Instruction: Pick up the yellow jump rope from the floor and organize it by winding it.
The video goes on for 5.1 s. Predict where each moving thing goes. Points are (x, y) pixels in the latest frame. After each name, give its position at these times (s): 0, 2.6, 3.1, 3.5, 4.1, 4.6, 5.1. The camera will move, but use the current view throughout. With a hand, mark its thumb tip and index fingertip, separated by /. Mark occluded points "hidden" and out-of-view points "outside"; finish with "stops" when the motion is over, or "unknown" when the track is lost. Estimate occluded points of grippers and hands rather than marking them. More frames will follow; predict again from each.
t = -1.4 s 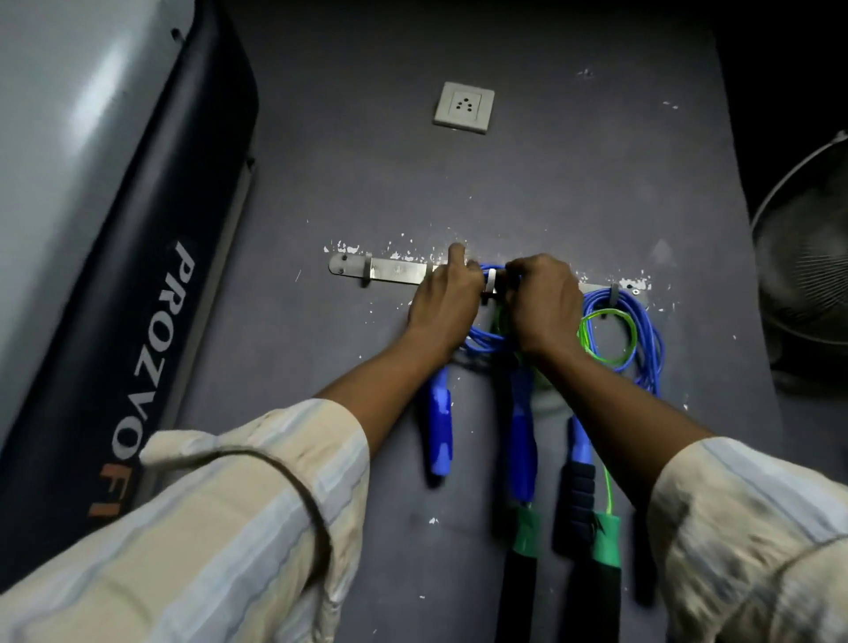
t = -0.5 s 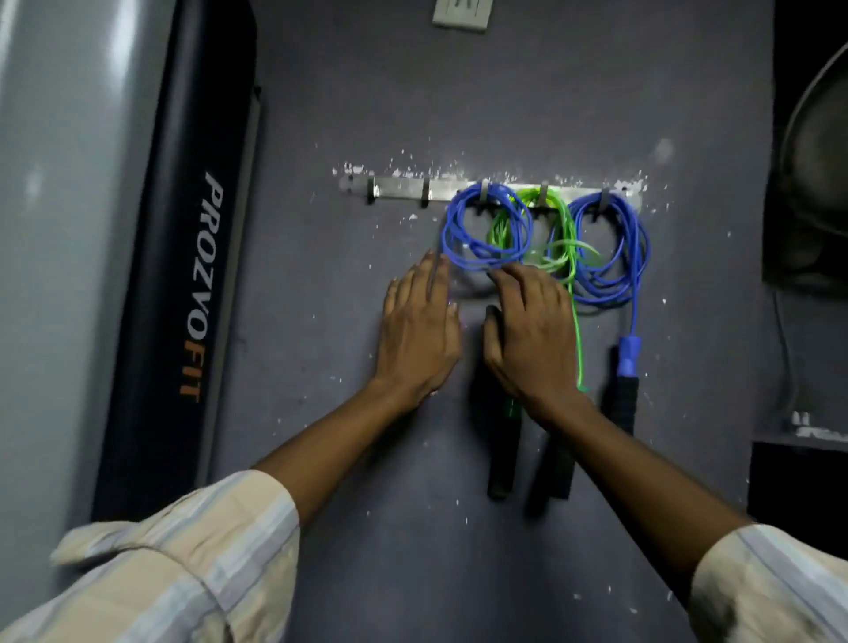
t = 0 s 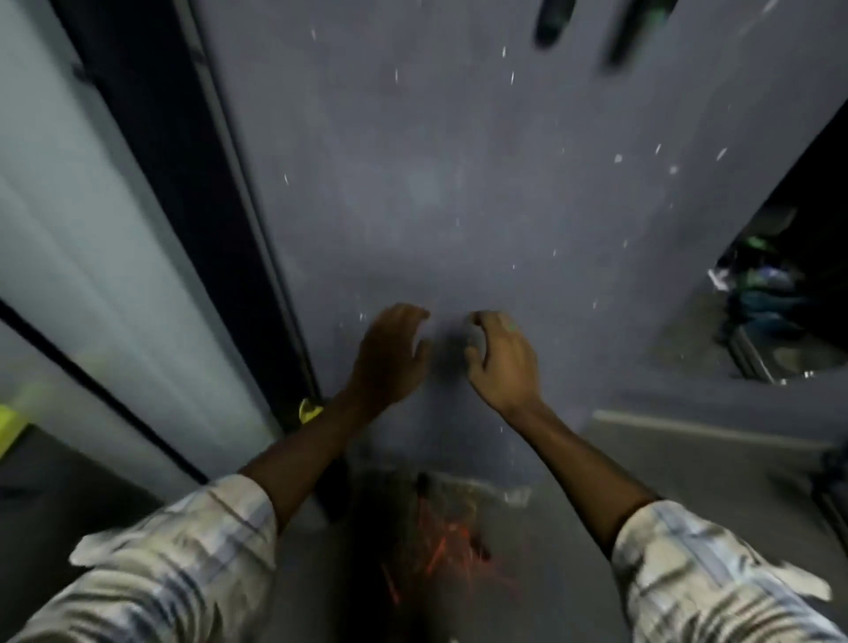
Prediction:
yellow jump rope with orange handles: (444, 546) (406, 612) outside outside outside outside outside
left hand: (422, 341)/(420, 319) (382, 619)/(388, 623) outside outside outside outside outside
right hand: (474, 348)/(473, 324) outside outside outside outside outside outside

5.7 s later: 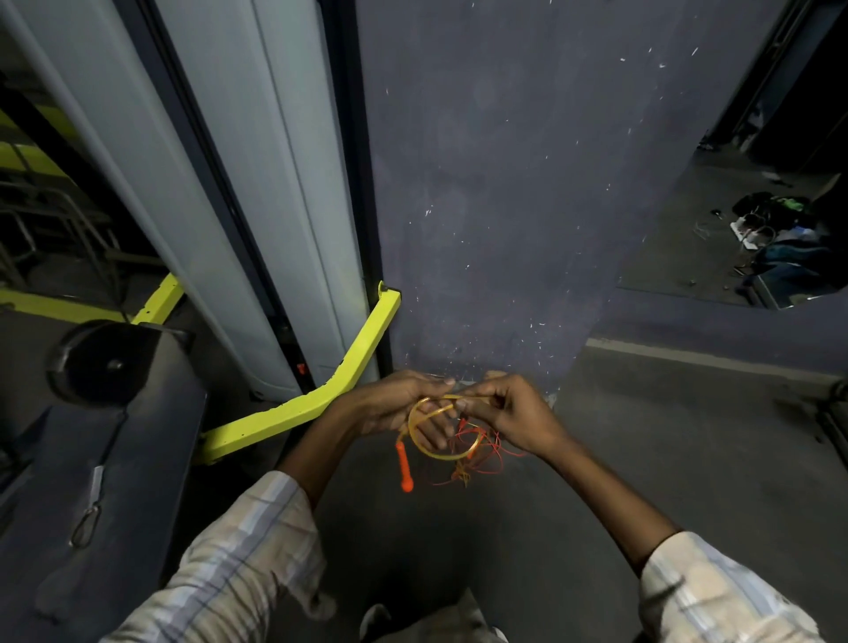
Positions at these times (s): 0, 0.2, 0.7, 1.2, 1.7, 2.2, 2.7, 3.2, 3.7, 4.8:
yellow jump rope with orange handles: (437, 422) (442, 410) (442, 440) (410, 351) (423, 401) (437, 424) (381, 368) (418, 410) (428, 417) (392, 378)
left hand: (456, 387)/(460, 416) (456, 375)/(458, 402) (461, 377)/(458, 406) (389, 320)/(380, 336) (443, 366)/(445, 387) (455, 384)/(446, 405) (366, 334)/(356, 354) (442, 377)/(443, 399) (437, 375)/(428, 397) (401, 337)/(411, 351)
right hand: (459, 403)/(454, 400) (460, 394)/(464, 380) (463, 395)/(473, 382) (525, 441)/(526, 451) (440, 435)/(451, 432) (468, 393)/(471, 399) (535, 423)/(539, 434) (436, 431)/(451, 433) (481, 387)/(492, 404) (460, 400)/(471, 410)

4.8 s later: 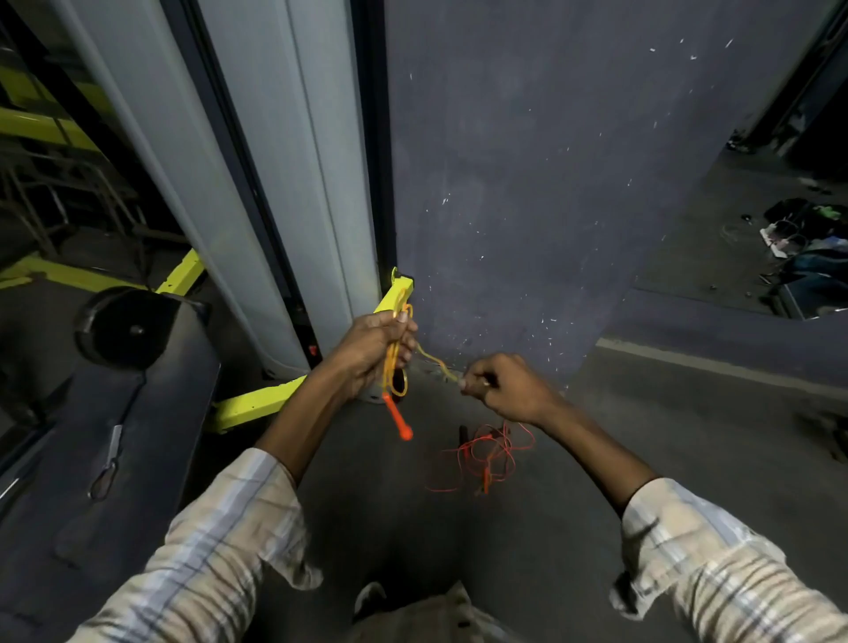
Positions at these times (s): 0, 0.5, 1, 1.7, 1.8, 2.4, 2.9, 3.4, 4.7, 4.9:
yellow jump rope with orange handles: (396, 358) (436, 404) (426, 388) (444, 370) (446, 369) (403, 346) (371, 339) (424, 415) (406, 383) (422, 420)
left hand: (407, 318)/(416, 332) (452, 352)/(454, 362) (448, 337)/(444, 362) (432, 329)/(422, 347) (427, 325)/(423, 348) (389, 304)/(378, 319) (365, 293)/(368, 312) (432, 350)/(435, 380) (432, 336)/(428, 357) (437, 361)/(438, 380)
right hand: (462, 383)/(472, 394) (441, 359)/(460, 343) (436, 388)/(446, 373) (469, 368)/(461, 376) (467, 371)/(459, 378) (500, 381)/(495, 398) (481, 412)/(497, 426) (436, 363)/(452, 349) (420, 393)/(436, 399) (427, 372)/(439, 367)

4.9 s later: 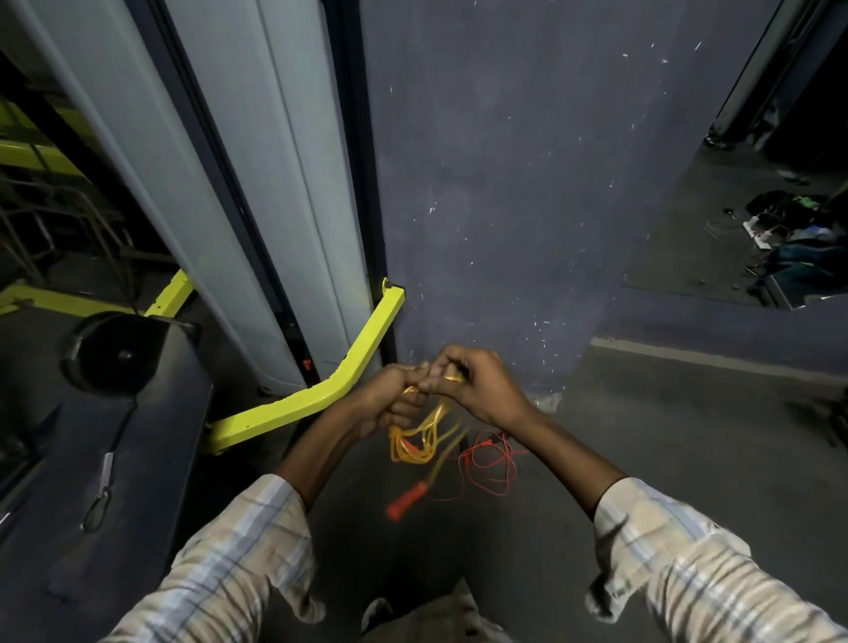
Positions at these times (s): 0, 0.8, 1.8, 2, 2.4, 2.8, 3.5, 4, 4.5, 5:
yellow jump rope with orange handles: (417, 431) (364, 385) (414, 367) (408, 415) (407, 402) (414, 371) (405, 360) (409, 368) (407, 335) (415, 278)
left hand: (430, 370)/(432, 389) (363, 332)/(351, 353) (433, 346)/(432, 360) (434, 357)/(437, 383) (436, 358)/(423, 384) (437, 338)/(431, 354) (430, 357)/(422, 362) (437, 351)/(426, 360) (414, 327)/(411, 316) (419, 243)/(422, 255)
right hand: (420, 382)/(433, 376) (494, 380)/(489, 393) (411, 405)/(416, 405) (414, 394)/(419, 389) (428, 413)/(425, 347) (440, 371)/(446, 357) (460, 363)/(456, 360) (451, 397)/(443, 377) (435, 336)/(428, 332) (445, 278)/(439, 264)

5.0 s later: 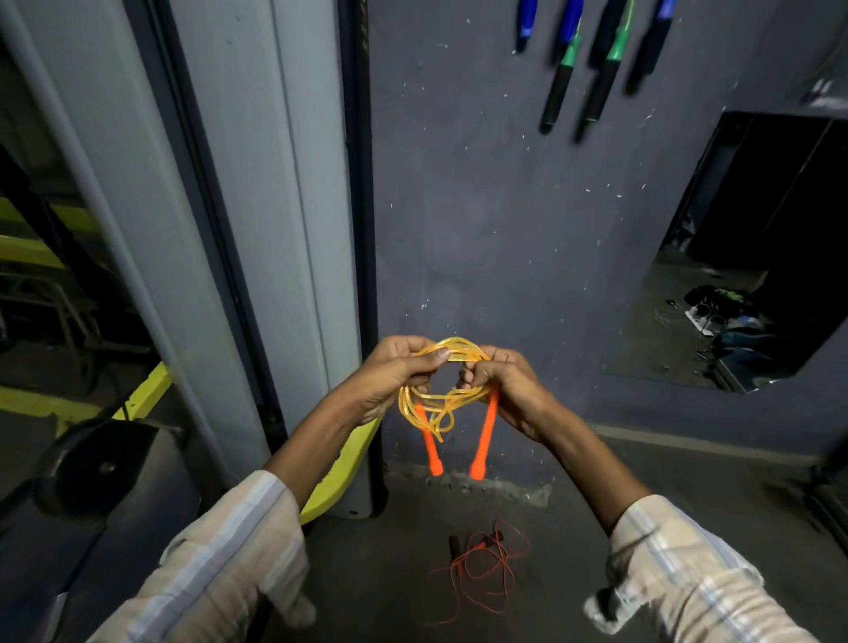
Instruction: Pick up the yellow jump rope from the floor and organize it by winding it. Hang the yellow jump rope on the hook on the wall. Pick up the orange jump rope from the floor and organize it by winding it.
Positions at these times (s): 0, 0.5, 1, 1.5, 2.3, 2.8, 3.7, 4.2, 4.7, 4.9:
yellow jump rope with orange handles: (444, 387) (446, 284) (474, 124) outside outside outside outside outside hidden hidden
left hand: (448, 355)/(447, 364) (441, 239)/(446, 247) (464, 81)/(466, 69) outside outside outside outside (487, 185)/(483, 183) (457, 426)/(452, 427) (449, 492)/(440, 500)
right hand: (472, 386)/(466, 374) (455, 257)/(460, 234) (497, 86)/(498, 69) outside outside outside outside (506, 190)/(501, 178) (488, 439)/(489, 435) (484, 503)/(486, 503)

